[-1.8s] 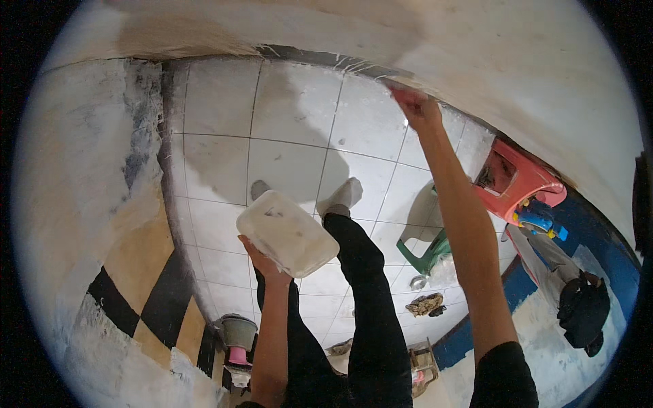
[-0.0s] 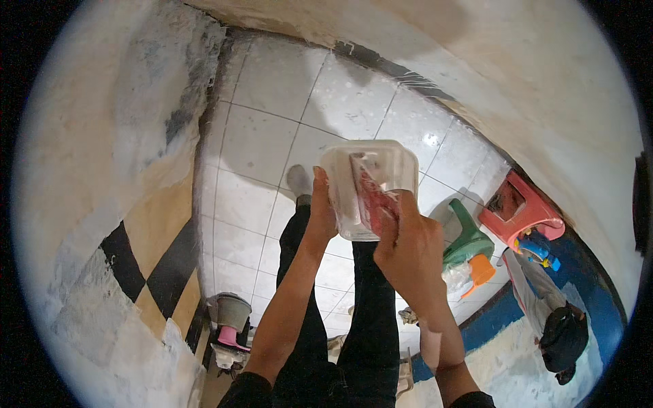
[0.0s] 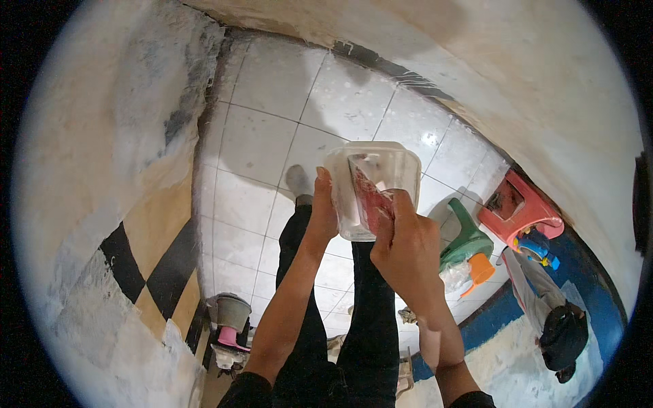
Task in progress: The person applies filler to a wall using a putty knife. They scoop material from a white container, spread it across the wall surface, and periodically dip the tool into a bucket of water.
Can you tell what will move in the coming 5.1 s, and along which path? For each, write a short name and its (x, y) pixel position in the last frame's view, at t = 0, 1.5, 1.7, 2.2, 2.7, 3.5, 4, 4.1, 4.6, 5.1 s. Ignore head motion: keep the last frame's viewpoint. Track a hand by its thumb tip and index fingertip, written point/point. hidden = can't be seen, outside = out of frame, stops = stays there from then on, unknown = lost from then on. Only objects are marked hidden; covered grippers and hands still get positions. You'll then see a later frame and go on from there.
white plastic filler container: (371, 191) (355, 151) (310, 165) (301, 209) (305, 211) (311, 212) (310, 207) (314, 201) (312, 205) (302, 205)
red putty knife: (370, 198) (428, 179) (435, 119) (441, 105) (437, 102) (484, 98) (437, 75) (450, 78) (422, 78) (398, 71)
left hand: (313, 168)/(354, 157) (304, 133)/(330, 124) (263, 155)/(287, 140) (255, 205)/(277, 188) (258, 207)/(279, 190) (265, 208)/(286, 193) (271, 202)/(291, 186) (269, 199)/(290, 182) (269, 200)/(291, 183) (256, 203)/(276, 185)
right hand: (392, 219)/(393, 206) (446, 196)/(438, 179) (451, 137)/(445, 124) (463, 105)/(447, 94) (453, 99)/(441, 88) (495, 102)/(487, 93) (445, 86)/(442, 78) (450, 91)/(440, 83) (443, 79)/(426, 60) (416, 70)/(403, 56)

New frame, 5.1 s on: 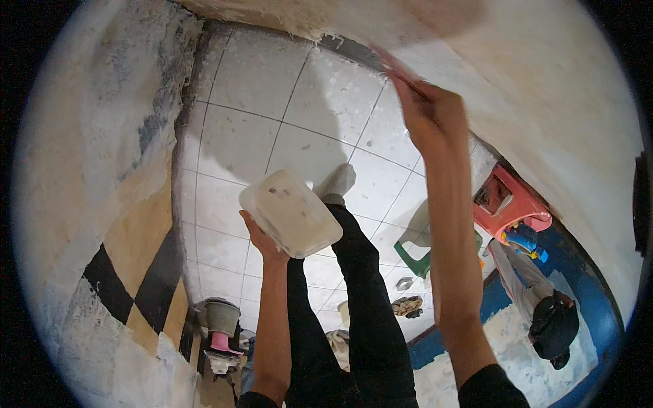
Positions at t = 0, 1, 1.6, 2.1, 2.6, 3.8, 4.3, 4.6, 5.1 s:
white plastic filler container: (291, 214) (275, 225) (269, 234) (286, 212) (310, 218) (213, 195) (257, 211) (254, 214) (253, 222)
red putty knife: (400, 69) (439, 64) (504, 62) (387, 244) (299, 256) (393, 82) (404, 74) (422, 61) (404, 60)
left hand: (241, 215)/(261, 194) (224, 225)/(248, 201) (219, 230)/(243, 210) (214, 204)/(257, 173) (227, 203)/(290, 174) (164, 193)/(186, 170) (204, 207)/(228, 187) (204, 206)/(230, 187) (206, 215)/(233, 197)
right hand: (421, 70)/(405, 53) (462, 81)/(449, 68) (525, 83)/(512, 67) (445, 276)/(443, 258) (318, 274)/(321, 262) (414, 85)/(403, 71) (425, 69)/(417, 55) (438, 61)/(426, 49) (421, 68)/(407, 49)

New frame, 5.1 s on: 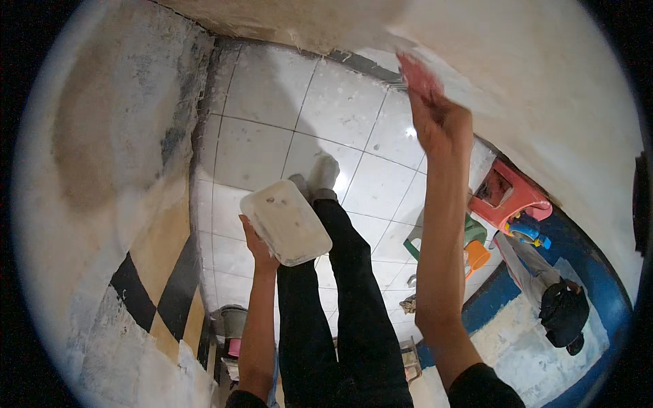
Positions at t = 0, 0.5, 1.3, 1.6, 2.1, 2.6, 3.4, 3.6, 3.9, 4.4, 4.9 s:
white plastic filler container: (286, 222) (287, 221) (291, 225) (294, 224) (301, 223) (296, 226) (293, 230) (300, 228) (294, 232) (285, 235) (292, 228)
red putty knife: (418, 75) (427, 84) (444, 63) (434, 80) (421, 69) (430, 79) (450, 78) (424, 77) (461, 86) (434, 71) (474, 85)
left hand: (241, 217)/(265, 200) (241, 216)/(263, 200) (244, 221)/(266, 204) (247, 221)/(268, 204) (254, 217)/(278, 200) (251, 220)/(276, 203) (250, 223)/(274, 208) (253, 223)/(278, 206) (250, 228)/(273, 212) (242, 232)/(265, 215) (247, 223)/(269, 206)
right hand: (434, 83)/(421, 65) (444, 83)/(430, 69) (455, 66)/(441, 56) (453, 75)/(445, 63) (435, 66)/(428, 58) (448, 81)/(440, 70) (463, 89)/(449, 68) (444, 77)/(434, 65) (470, 101)/(450, 79) (445, 79)/(435, 64) (480, 96)/(469, 81)

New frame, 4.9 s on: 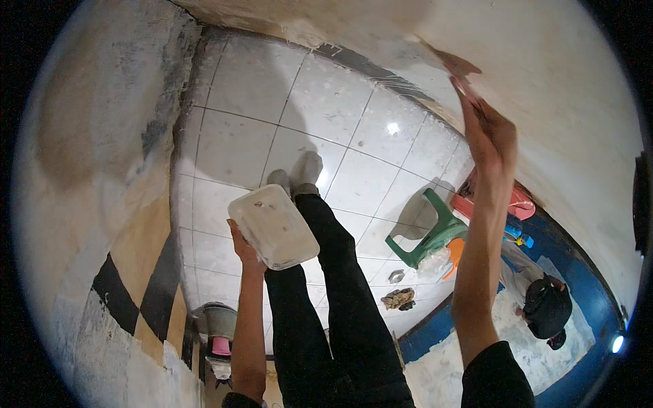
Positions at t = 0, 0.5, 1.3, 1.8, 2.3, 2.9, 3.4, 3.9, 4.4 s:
white plastic filler container: (273, 226) (270, 227) (269, 233) (269, 232) (257, 232) (265, 219) (282, 199) (279, 194) (278, 176)
red putty knife: (464, 87) (447, 83) (431, 52) (416, 43) (443, 66) (416, 59) (382, 52) (362, 50) (368, 178)
left hand: (227, 222)/(250, 204) (227, 223)/(248, 208) (226, 228)/(248, 213) (223, 232)/(243, 216) (212, 234)/(228, 214) (223, 217)/(243, 199) (240, 195)/(261, 181) (236, 191)/(255, 175) (211, 170)/(245, 147)
right hand: (469, 98)/(458, 82) (456, 87)/(447, 76) (448, 69)/(428, 52) (420, 56)/(408, 36) (444, 70)/(437, 57) (438, 61)/(423, 49) (383, 57)/(383, 49) (378, 49)/(373, 42) (411, 203)/(411, 184)

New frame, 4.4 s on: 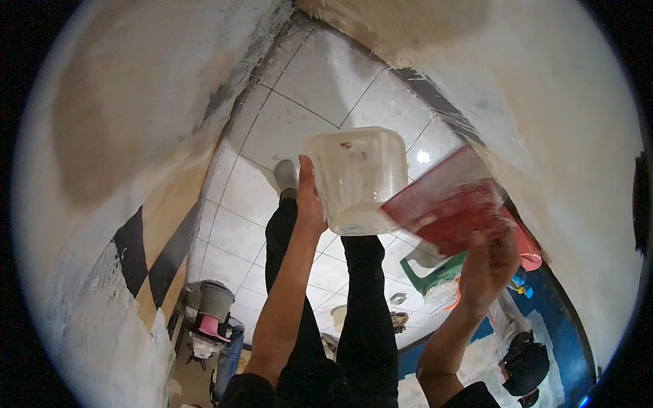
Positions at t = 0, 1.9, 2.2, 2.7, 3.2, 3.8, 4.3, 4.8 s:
white plastic filler container: (357, 181) (400, 181) (405, 189) (405, 195) (407, 199) (406, 200) (411, 200) (403, 197)
red putty knife: (449, 204) (414, 203) (414, 199) (409, 202) (412, 205) (429, 209) (419, 209) (421, 206)
left hand: (297, 157)/(327, 145) (346, 156)/(376, 149) (353, 160)/(383, 157) (358, 162)/(386, 165) (364, 167)/(390, 169) (361, 168)/(387, 172) (368, 170)/(395, 170) (359, 164)/(385, 165)
right hand: (477, 230)/(479, 215) (429, 232)/(429, 220) (426, 231)/(429, 216) (424, 224)/(426, 214) (427, 226)/(428, 211) (437, 227)/(437, 217) (435, 231)/(433, 216) (433, 225)/(432, 212)

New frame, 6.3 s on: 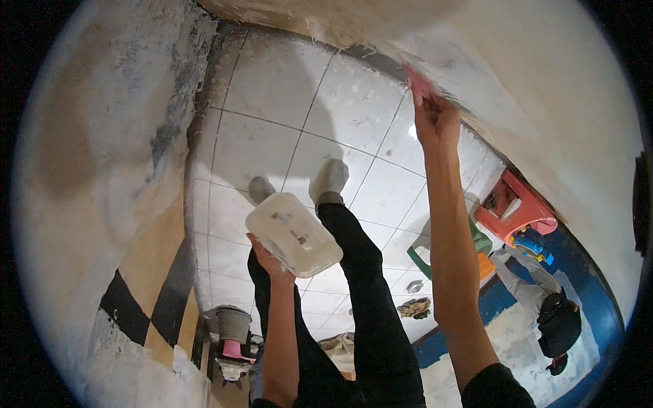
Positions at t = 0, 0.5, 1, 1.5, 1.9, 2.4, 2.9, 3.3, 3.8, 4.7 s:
white plastic filler container: (294, 235) (311, 218) (315, 214) (317, 217) (321, 214) (322, 213) (326, 212) (333, 208) (327, 209) (321, 214)
red putty knife: (418, 82) (429, 66) (401, 52) (396, 56) (406, 58) (430, 52) (464, 65) (445, 76) (394, 71) (465, 78)
left hand: (246, 236)/(264, 216) (265, 216)/(287, 198) (269, 212)/(292, 195) (274, 213)/(296, 197) (278, 210)/(301, 194) (277, 209)/(300, 192) (278, 205)/(303, 189) (281, 203)/(305, 187) (279, 204)/(304, 188) (275, 206)/(300, 192)
right hand: (430, 82)/(422, 67) (435, 78)/(430, 63) (416, 55)/(406, 45) (405, 72)/(398, 61) (417, 61)/(415, 48) (434, 66)/(433, 52) (466, 77)/(461, 66) (450, 79)/(444, 70) (403, 68)/(394, 60) (480, 93)/(462, 74)

